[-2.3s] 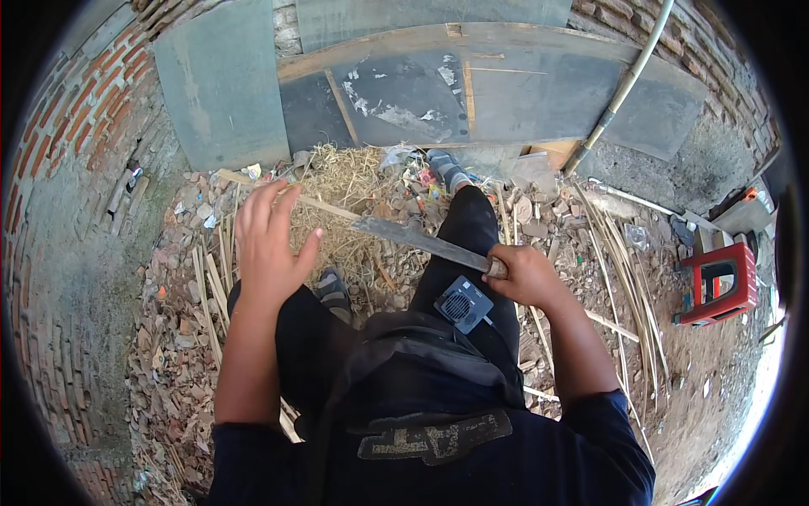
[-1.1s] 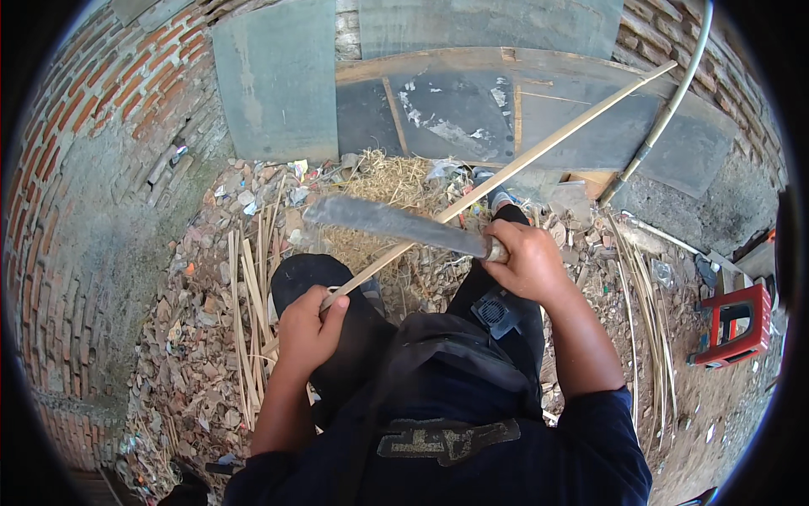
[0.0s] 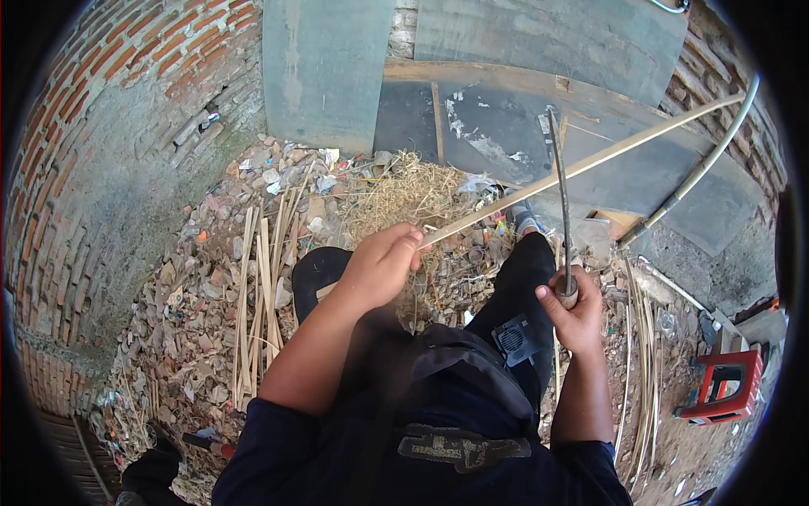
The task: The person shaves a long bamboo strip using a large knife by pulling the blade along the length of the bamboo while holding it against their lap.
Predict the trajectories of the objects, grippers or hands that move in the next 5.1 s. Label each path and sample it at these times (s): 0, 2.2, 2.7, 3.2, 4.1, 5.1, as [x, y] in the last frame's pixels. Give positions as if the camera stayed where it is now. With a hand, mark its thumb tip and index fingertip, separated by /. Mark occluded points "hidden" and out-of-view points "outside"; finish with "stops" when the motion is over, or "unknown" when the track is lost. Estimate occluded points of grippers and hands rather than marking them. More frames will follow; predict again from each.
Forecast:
large knife with wooden handle: [564, 209] [523, 305] [539, 327] [537, 309] [544, 301] [490, 345]
long bamboo strip: [531, 190] [279, 180] [316, 152] [387, 62] [381, 100] [444, 120]
left hand: [418, 235]/[424, 248] [275, 241]/[299, 233] [304, 220]/[330, 210] [410, 132]/[418, 128] [368, 198]/[389, 186] [437, 102]/[466, 114]
right hand: [540, 289]/[555, 287] [543, 376]/[545, 352] [538, 392]/[550, 382] [557, 356]/[551, 335] [539, 369]/[540, 351] [562, 349]/[564, 328]

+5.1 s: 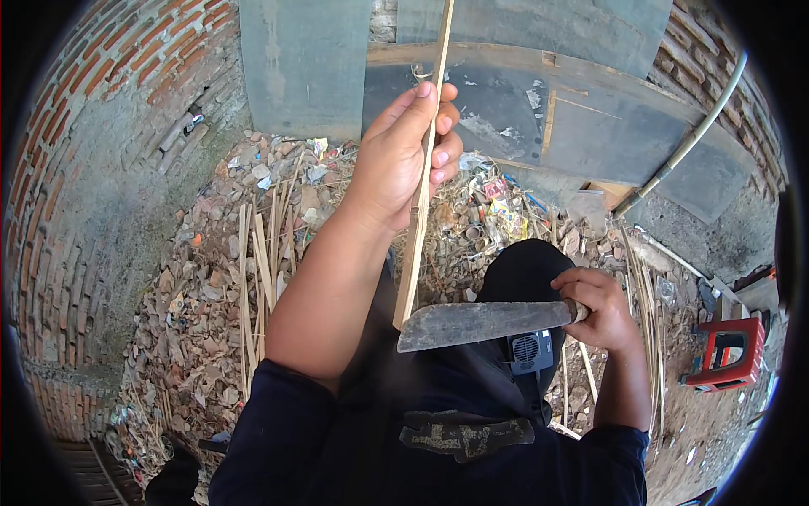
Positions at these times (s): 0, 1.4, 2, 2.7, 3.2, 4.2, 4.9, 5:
large knife with wooden handle: [496, 321] [475, 338] [465, 341] [446, 320] [427, 306] [414, 278] stops
long bamboo strip: [435, 101] [436, 102] [435, 105] [437, 112] [421, 108] [439, 126] [420, 125] [425, 126]
left hand: [426, 84]/[455, 93] [427, 86]/[455, 93] [426, 87]/[455, 95] [427, 100]/[455, 105] [408, 99]/[438, 106] [395, 190]/[434, 200] [385, 296]/[408, 320] [391, 294]/[412, 319]
right hand: [567, 320]/[567, 299] [552, 312]/[564, 300] [543, 313]/[557, 300] [528, 302]/[540, 289] [529, 297]/[524, 275] [527, 286]/[527, 264] [517, 289]/[519, 268] [523, 286]/[524, 265]

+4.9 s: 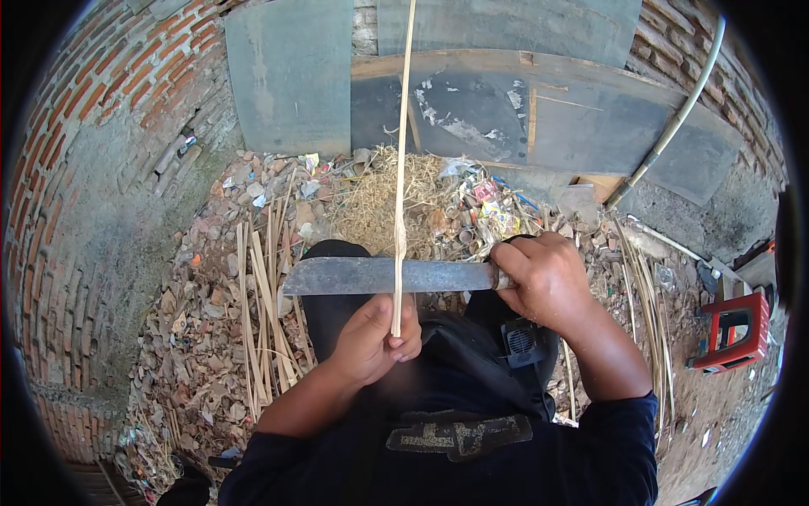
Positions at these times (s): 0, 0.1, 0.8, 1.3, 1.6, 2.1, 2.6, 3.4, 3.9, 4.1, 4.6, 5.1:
large knife with wooden handle: [404, 276] [406, 274] [384, 291] [389, 283] [438, 244] [431, 226] [405, 244] [405, 228] [406, 227] [404, 227] [423, 223] [440, 243]
long bamboo strip: [403, 133] [409, 133] [370, 133] [459, 59] [549, 70] [523, 94] [526, 114] [518, 127] [524, 133] [512, 133] [502, 128] [533, 142]
left hand: [380, 296]/[404, 318] [386, 294]/[408, 317] [372, 319]/[394, 337] [366, 299]/[372, 320] [409, 253]/[417, 275] [396, 231]/[415, 269] [410, 246]/[416, 275] [410, 254]/[415, 292] [407, 260]/[412, 299] [406, 254]/[414, 292] [390, 245]/[398, 281] [403, 254]/[415, 290]
right hand: [509, 283]/[508, 262] [515, 280]/[513, 259] [483, 296]/[481, 277] [491, 291]/[488, 273] [526, 275]/[528, 260] [519, 256]/[521, 245] [505, 257]/[503, 248] [510, 253]/[511, 244] [513, 263]/[516, 248] [514, 255]/[516, 241] [525, 263]/[522, 238] [538, 278]/[541, 261]

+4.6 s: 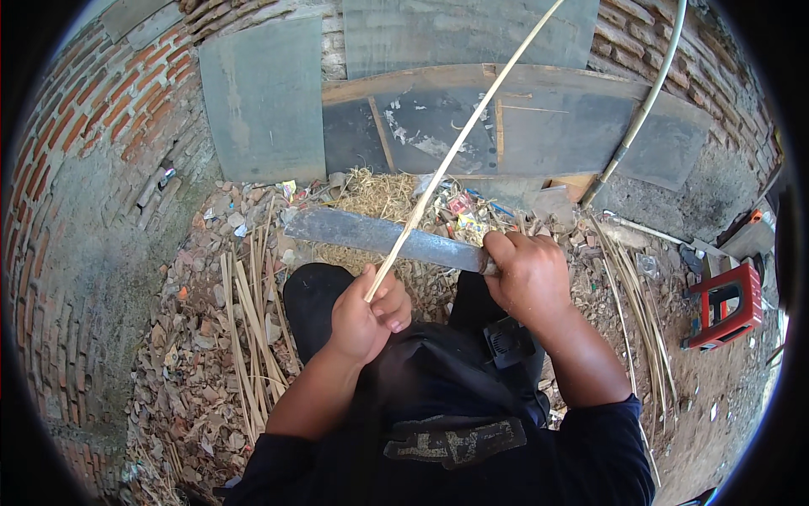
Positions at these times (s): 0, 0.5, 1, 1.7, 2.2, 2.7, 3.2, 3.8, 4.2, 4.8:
large knife with wooden handle: [394, 239] [412, 257] [410, 249] [411, 247] [406, 254] [423, 247] [418, 254] [414, 249] [462, 270] [498, 175]
long bamboo strip: [460, 142] [491, 151] [490, 152] [497, 146] [507, 161] [478, 147] [481, 156] [481, 156] [458, 143] [486, 146]
left hand: [364, 263]/[375, 296] [378, 270]/[393, 303] [373, 282]/[405, 280] [400, 282]/[407, 281] [408, 293]/[407, 295] [386, 273]/[388, 278] [382, 278]/[394, 281] [388, 270]/[408, 287] [351, 255]/[376, 266] [380, 261]/[410, 273]
right hand: [496, 266]/[490, 244] [511, 280]/[511, 263] [503, 286]/[506, 268] [487, 304]/[482, 280] [501, 278]/[502, 265] [515, 275]/[518, 263] [506, 278]/[508, 264] [499, 291]/[500, 271] [544, 301]/[545, 283] [516, 274]/[527, 267]

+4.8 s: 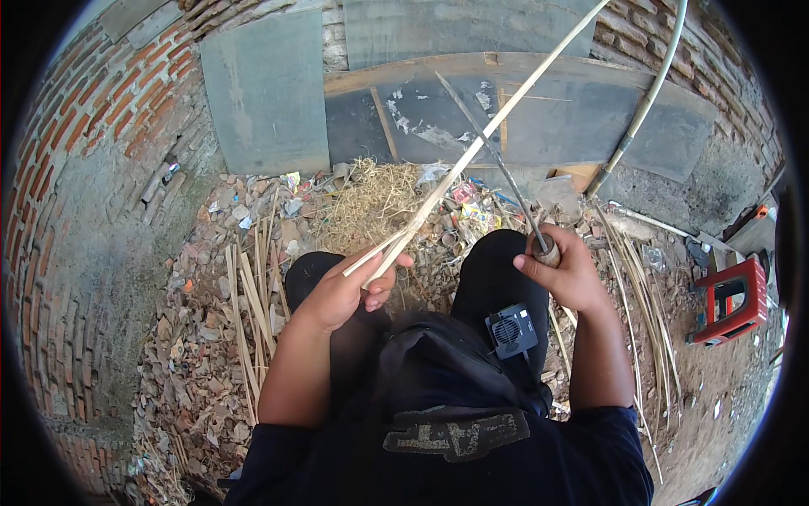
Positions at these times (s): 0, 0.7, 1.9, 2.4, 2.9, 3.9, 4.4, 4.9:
large knife with wooden handle: [498, 162] [549, 78] [677, 187] [674, 206] [661, 188] [653, 168] [645, 192] [628, 139]
long bamboo strip: [485, 133] [484, 157] [518, 184] [511, 174] [527, 180] [537, 183] [515, 182] [495, 140]
left hand: [379, 249]/[410, 261] [358, 323]/[365, 318] [343, 207]/[319, 199] [372, 162]/[375, 181] [381, 175]/[395, 217] [397, 204]/[387, 201] [395, 184]/[389, 177] [435, 194]/[442, 172]
right hand: [517, 262]/[529, 256] [490, 143]/[501, 144] [594, 179]/[606, 186] [596, 183]/[605, 195] [596, 178]/[606, 188] [586, 174]/[594, 183] [577, 182]/[586, 193] [558, 139]/[567, 151]

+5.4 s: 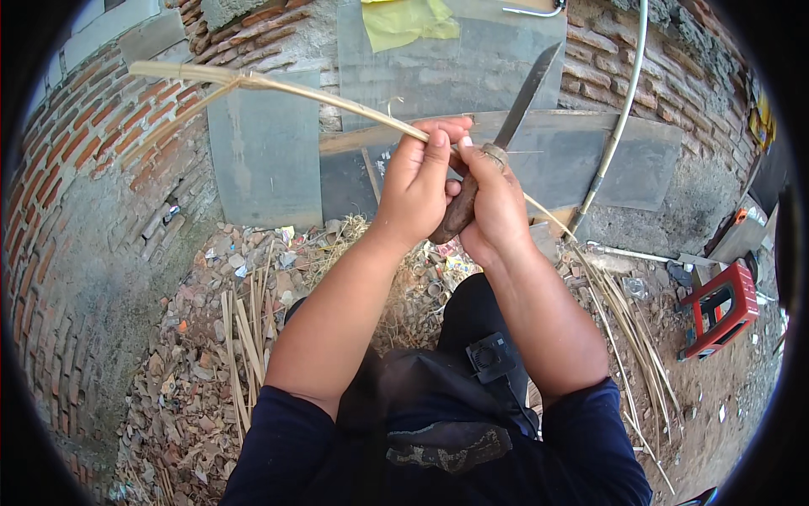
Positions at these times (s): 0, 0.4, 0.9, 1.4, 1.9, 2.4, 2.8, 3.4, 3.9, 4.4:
large knife with wooden handle: [508, 130] [520, 131] [538, 132] [461, 135] [459, 155] [459, 163] [445, 172] [419, 199] [447, 166] [414, 197]
long bamboo strip: [407, 129] [307, 105] [243, 102] [336, 271] [325, 298] [338, 305] [346, 308] [346, 306] stops
left hand: [436, 132]/[459, 125] outside [246, 78]/[264, 103] [335, 279]/[337, 288] [326, 311]/[331, 324] [336, 315]/[333, 318] [341, 320]/[335, 322] unknown
right hand: [466, 137]/[461, 151] [483, 166]/[488, 175] [505, 200]/[524, 187] [451, 187]/[457, 186] [467, 209]/[470, 199] [480, 216]/[492, 211] [466, 222]/[472, 214] [451, 247]/[452, 238] [456, 224]/[462, 216] [464, 232]/[466, 212]

